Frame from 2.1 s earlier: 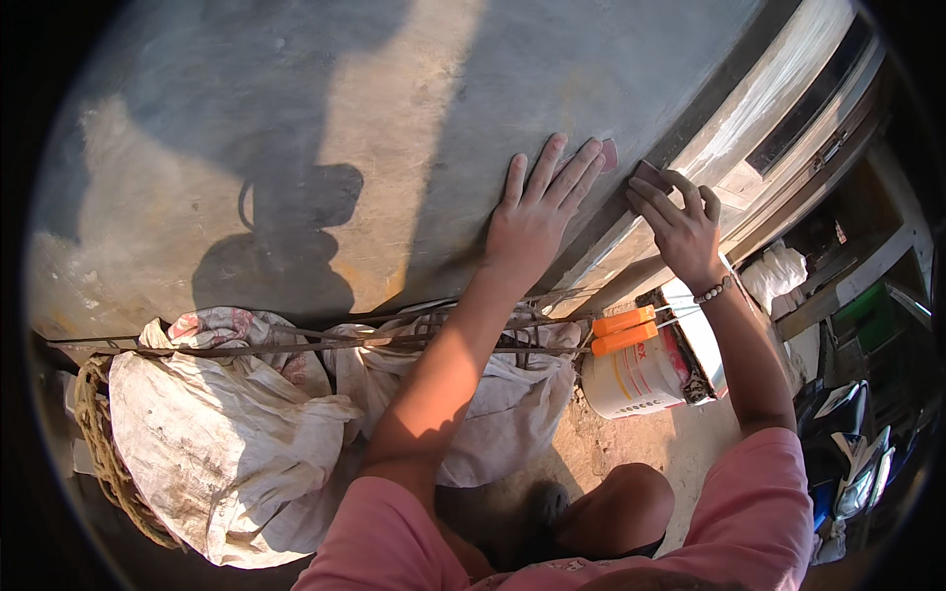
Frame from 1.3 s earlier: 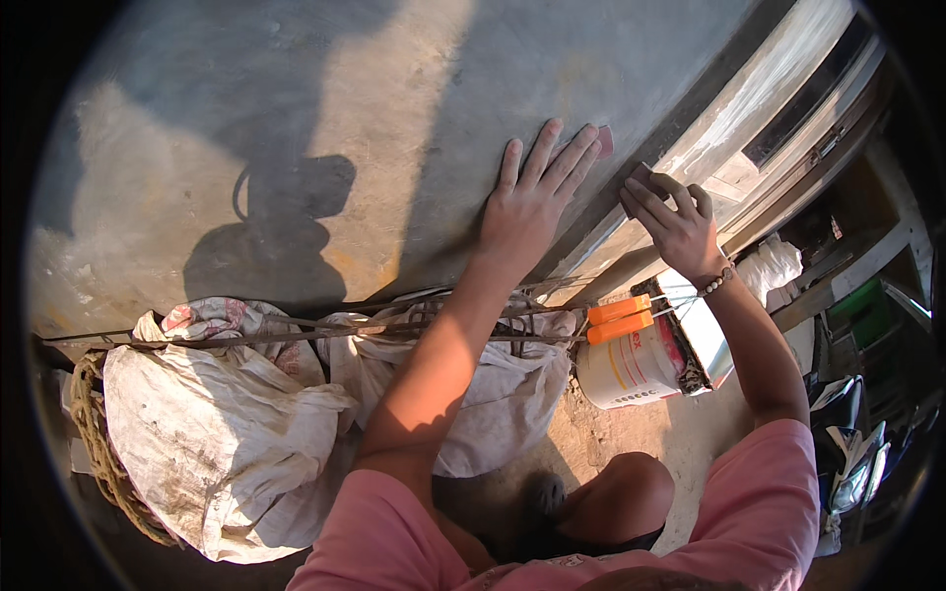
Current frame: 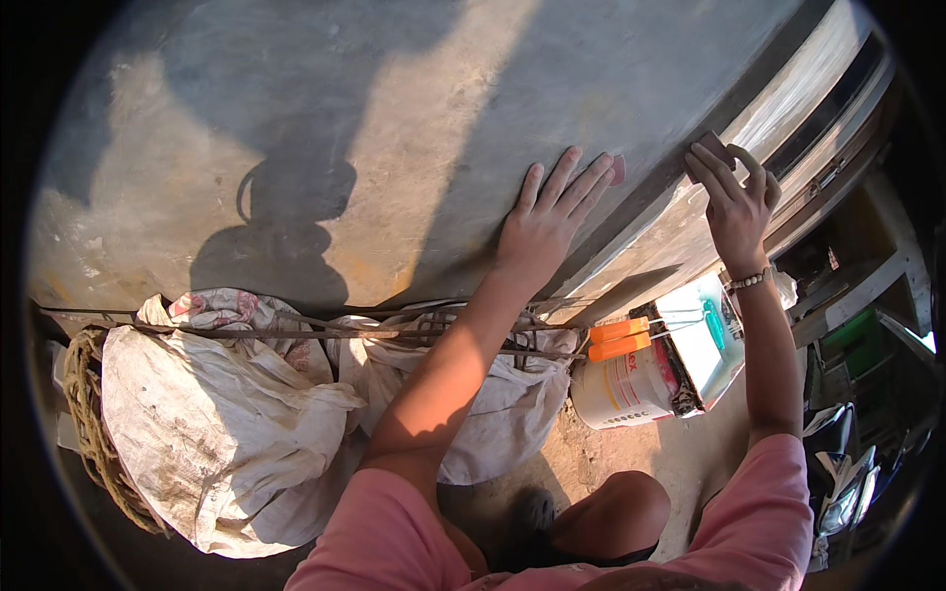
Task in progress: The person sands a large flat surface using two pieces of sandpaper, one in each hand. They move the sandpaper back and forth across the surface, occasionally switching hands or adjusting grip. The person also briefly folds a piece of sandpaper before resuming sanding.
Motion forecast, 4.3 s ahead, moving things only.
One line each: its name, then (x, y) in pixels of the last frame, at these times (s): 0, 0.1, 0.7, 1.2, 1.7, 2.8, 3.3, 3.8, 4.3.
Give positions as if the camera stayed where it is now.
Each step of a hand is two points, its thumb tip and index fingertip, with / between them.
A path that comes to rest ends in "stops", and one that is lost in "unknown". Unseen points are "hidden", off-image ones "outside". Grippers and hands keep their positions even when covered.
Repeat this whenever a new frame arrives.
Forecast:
long reddish sandpaper piece: (612, 170) (612, 170) (610, 169) (597, 171) (691, 106) (668, 84) (663, 126) (642, 157) (678, 120)
folded reddish sandpaper square: (711, 154) (739, 127) (731, 266) (587, 344) (592, 343) (679, 205) (706, 193) (753, 83) (718, 114)
left hand: (575, 219)/(604, 172) (574, 218)/(605, 172) (567, 217)/(603, 173) (573, 201)/(583, 168) (664, 141)/(679, 112) (645, 150)/(662, 108) (640, 172)/(666, 136) (619, 207)/(646, 165) (655, 173)/(671, 135)
right hand: (716, 172)/(690, 143) (731, 162)/(709, 132) (734, 268)/(722, 254) (601, 330)/(577, 333) (605, 331)/(591, 324) (674, 217)/(684, 197) (688, 206)/(712, 180) (719, 120)/(750, 87) (680, 165)/(711, 115)

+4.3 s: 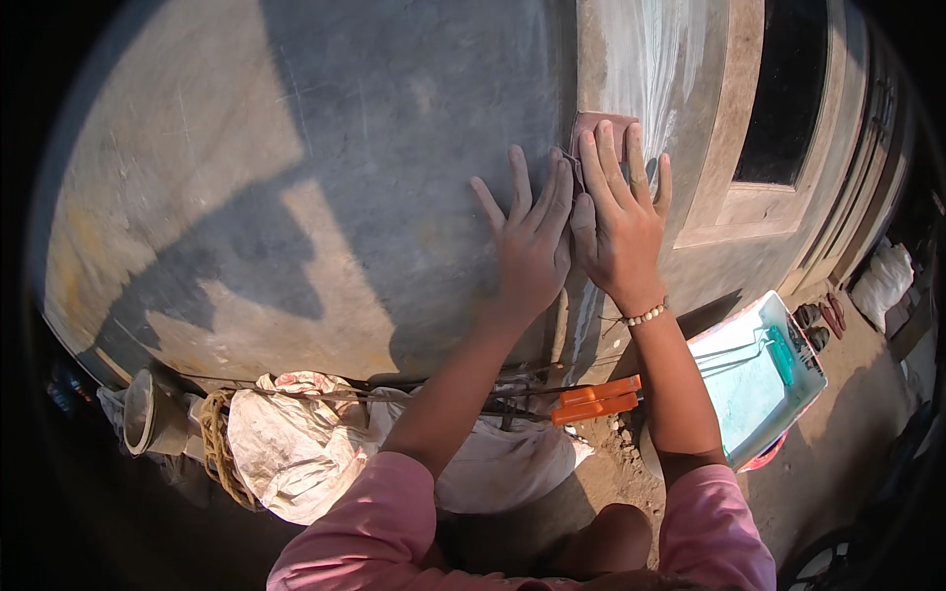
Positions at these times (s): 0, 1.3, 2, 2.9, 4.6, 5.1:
long reddish sandpaper piece: (571, 171) (561, 146) (541, 284) (485, 358) (409, 363) (404, 372)
folded reddish sandpaper square: (606, 139) (600, 140) (664, 259) (667, 247) (478, 292) (428, 353)
left hand: (565, 239)/(565, 193) (574, 230)/(563, 170) (529, 323)/(536, 284) (473, 392)/(470, 361) (384, 369)/(408, 352) (387, 368)/(404, 357)
right hand: (587, 219)/(588, 150) (557, 226)/(584, 172) (593, 269)/(642, 246) (611, 264)/(657, 242) (496, 302)/(500, 253) (448, 344)/(415, 322)

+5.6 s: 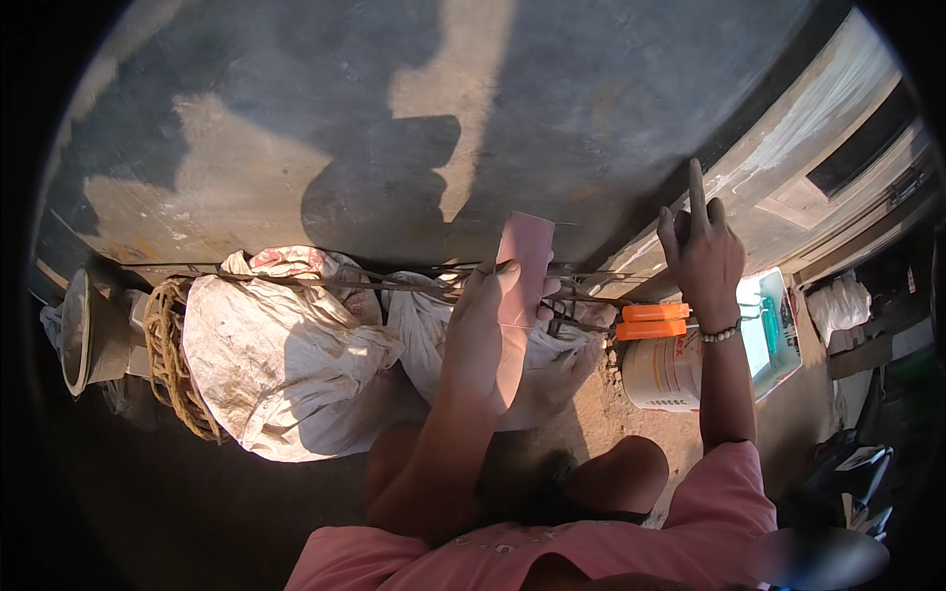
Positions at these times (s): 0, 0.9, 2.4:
long reddish sandpaper piece: (522, 267) (515, 276) (502, 277)
folded reddish sandpaper square: (683, 228) (699, 208) (727, 153)
left hand: (510, 266)/(518, 248) (501, 270)/(520, 258) (488, 271)/(504, 257)
right hand: (668, 209)/(693, 159) (675, 205)/(696, 195) (717, 187)/(695, 167)

